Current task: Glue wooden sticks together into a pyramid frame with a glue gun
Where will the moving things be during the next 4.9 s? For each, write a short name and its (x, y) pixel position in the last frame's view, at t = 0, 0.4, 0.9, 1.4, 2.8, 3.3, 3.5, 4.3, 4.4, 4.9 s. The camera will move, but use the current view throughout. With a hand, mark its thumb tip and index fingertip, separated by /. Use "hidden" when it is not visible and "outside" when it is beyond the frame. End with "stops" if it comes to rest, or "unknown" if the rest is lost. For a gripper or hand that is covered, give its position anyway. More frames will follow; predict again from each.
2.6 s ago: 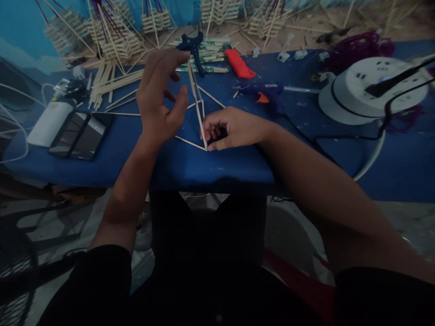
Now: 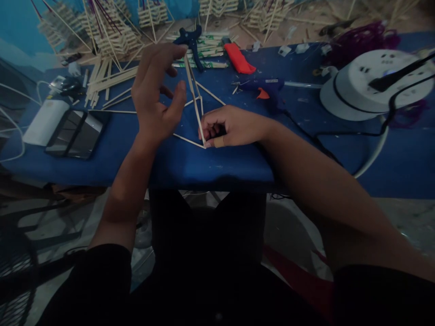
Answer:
left hand: (191, 80)/(179, 56) (187, 77)/(178, 54) (188, 74)/(179, 54) (183, 76)/(177, 53) (181, 82)/(181, 52) (179, 90)/(184, 55) (181, 83)/(183, 53) (181, 92)/(187, 55) (182, 93)/(184, 53) (181, 90)/(186, 56)

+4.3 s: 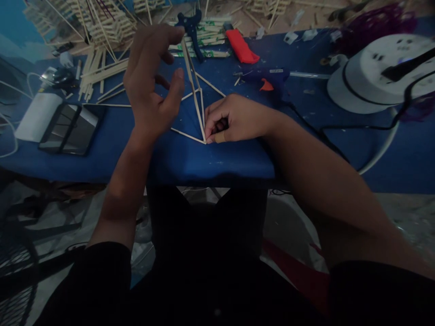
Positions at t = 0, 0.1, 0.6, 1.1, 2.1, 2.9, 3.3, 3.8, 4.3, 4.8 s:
left hand: (178, 82)/(184, 39) (179, 84)/(180, 37) (178, 79)/(183, 41) (176, 73)/(179, 38) (188, 75)/(177, 33) (173, 75)/(177, 39) (179, 82)/(193, 43) (177, 79)/(181, 37) (175, 78)/(181, 38) (169, 71)/(177, 29)

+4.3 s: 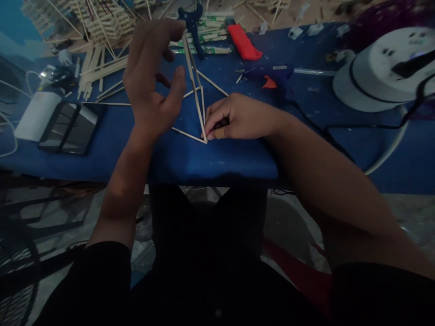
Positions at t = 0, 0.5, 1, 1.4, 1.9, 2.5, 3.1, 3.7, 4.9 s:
wooden stick pyramid frame: (193, 97) (193, 97) (193, 97) (194, 97) (193, 97) (193, 98) (192, 99) (191, 100) (189, 112)
left hand: (174, 75)/(181, 32) (168, 68)/(176, 23) (183, 74)/(184, 34) (177, 82)/(186, 37) (177, 66)/(182, 32) (179, 69)/(180, 32) (175, 70)/(185, 33) (180, 76)/(189, 33) (170, 128)/(164, 124)
right hand: (205, 139)/(205, 141) (205, 139)/(206, 142) (204, 140)/(207, 140) (207, 140)/(208, 144) (208, 142)/(207, 145) (207, 146)/(203, 148) (206, 141)/(207, 146) (203, 143)/(206, 141) (228, 98)/(228, 102)

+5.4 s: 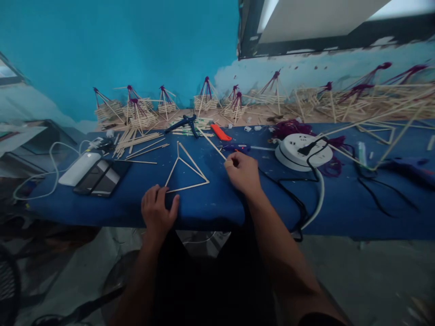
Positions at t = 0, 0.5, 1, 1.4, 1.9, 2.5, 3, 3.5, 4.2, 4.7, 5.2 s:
wooden stick pyramid frame: (184, 170) (180, 161) (188, 151) stops
thin wooden stick: (211, 143) (226, 128) (198, 174) (200, 173) (153, 178) (169, 163) stops
blue hot glue gun: (237, 149) (237, 149) (237, 149) (237, 149) (238, 149) (228, 135) (229, 145) (212, 164) (212, 164) (215, 164) (219, 166)
left hand: (174, 194)/(168, 189) (181, 186)/(178, 190) (189, 189)/(180, 169) (180, 184)/(183, 184) (156, 183)/(158, 180) (172, 183)/(168, 177) (176, 191)/(174, 183) (188, 186)/(188, 171) stops
right hand: (225, 162)/(226, 163) (245, 146)/(244, 146) (218, 164)/(217, 165) (219, 159)/(217, 163) (243, 155)/(250, 154) (224, 150)/(231, 142) (220, 156)/(223, 155) (204, 167)/(216, 177) (205, 168)/(221, 177) (205, 177)/(217, 171) (217, 177)/(221, 171)

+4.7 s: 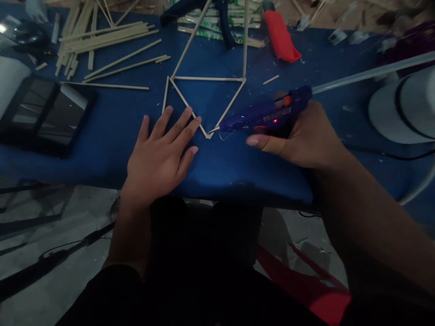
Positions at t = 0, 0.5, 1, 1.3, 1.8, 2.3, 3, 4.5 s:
thin wooden stick: (165, 99) (165, 99) (165, 99) (165, 99) (165, 99) (165, 99) (165, 99) outside
blue hot glue gun: (270, 112) (267, 116) (270, 115) (272, 113) (264, 115) (273, 113) (262, 109) (313, 83)
right hand: (239, 138)/(257, 126) (252, 137)/(262, 127) (256, 136)/(263, 126) (255, 133)/(264, 125) (246, 134)/(257, 125) (252, 133)/(261, 126) (243, 134)/(258, 124) unknown

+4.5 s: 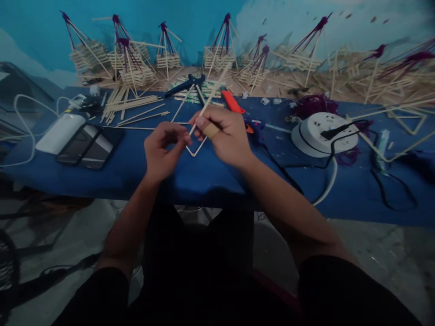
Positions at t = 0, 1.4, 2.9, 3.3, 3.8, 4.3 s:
thin wooden stick: (208, 101) (196, 132) (199, 120) (199, 120) (197, 123) (195, 123)
left hand: (193, 141)/(182, 133) (191, 97)/(186, 86) (188, 111)/(203, 87) (191, 107)/(203, 84) (189, 104)/(192, 74) (187, 100)/(195, 81)
right hand: (189, 117)/(188, 129) (188, 135)/(190, 125) (188, 127)/(195, 134) stops

